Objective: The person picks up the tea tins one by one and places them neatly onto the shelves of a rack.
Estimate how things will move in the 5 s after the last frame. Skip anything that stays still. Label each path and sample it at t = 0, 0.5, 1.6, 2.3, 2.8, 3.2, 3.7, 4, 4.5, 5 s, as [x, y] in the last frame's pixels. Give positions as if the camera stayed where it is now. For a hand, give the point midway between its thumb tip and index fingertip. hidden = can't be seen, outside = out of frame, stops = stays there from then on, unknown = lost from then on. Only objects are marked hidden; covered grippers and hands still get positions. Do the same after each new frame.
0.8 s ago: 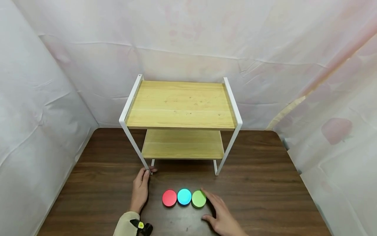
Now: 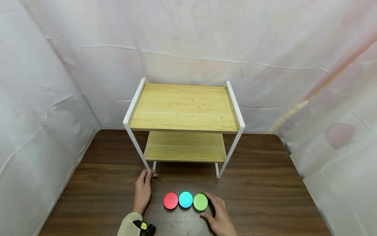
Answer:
green round tea tin: [200, 202] [201, 202] [198, 195] [189, 191] [187, 191] [186, 187] [182, 178] [180, 176] [177, 171] [175, 169]
right hand: [200, 205] [201, 204] [198, 196] [190, 191] [187, 192] [186, 188] [182, 179] [180, 177] [177, 173] [174, 169]

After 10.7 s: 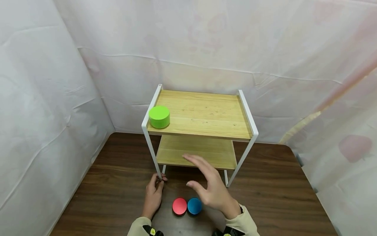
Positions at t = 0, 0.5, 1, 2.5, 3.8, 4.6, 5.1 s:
blue round tea tin: [195, 206] [195, 206] [195, 206] [194, 206] [195, 206] [194, 200] [192, 197]
right hand: [183, 171] [190, 189] [193, 206] [192, 207] [192, 207] [192, 201] [190, 198]

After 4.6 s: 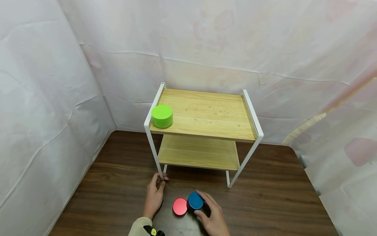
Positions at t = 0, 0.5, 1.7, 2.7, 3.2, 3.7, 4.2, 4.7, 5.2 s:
blue round tea tin: [196, 201] [194, 198] [189, 193] [189, 188] [188, 181] [186, 177] [187, 171] [188, 163] [190, 159]
right hand: [194, 202] [192, 199] [187, 194] [188, 188] [186, 183] [184, 178] [185, 172] [186, 164] [189, 160]

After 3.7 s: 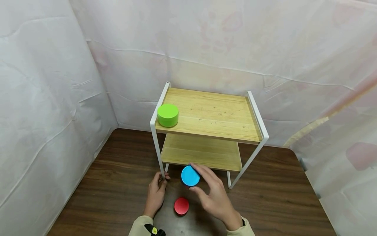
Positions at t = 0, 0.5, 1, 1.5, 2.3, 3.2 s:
blue round tea tin: [190, 176] [191, 171] [192, 163] [194, 159] [197, 154] [196, 128]
right hand: [188, 178] [189, 172] [191, 164] [193, 160] [195, 155] [195, 129]

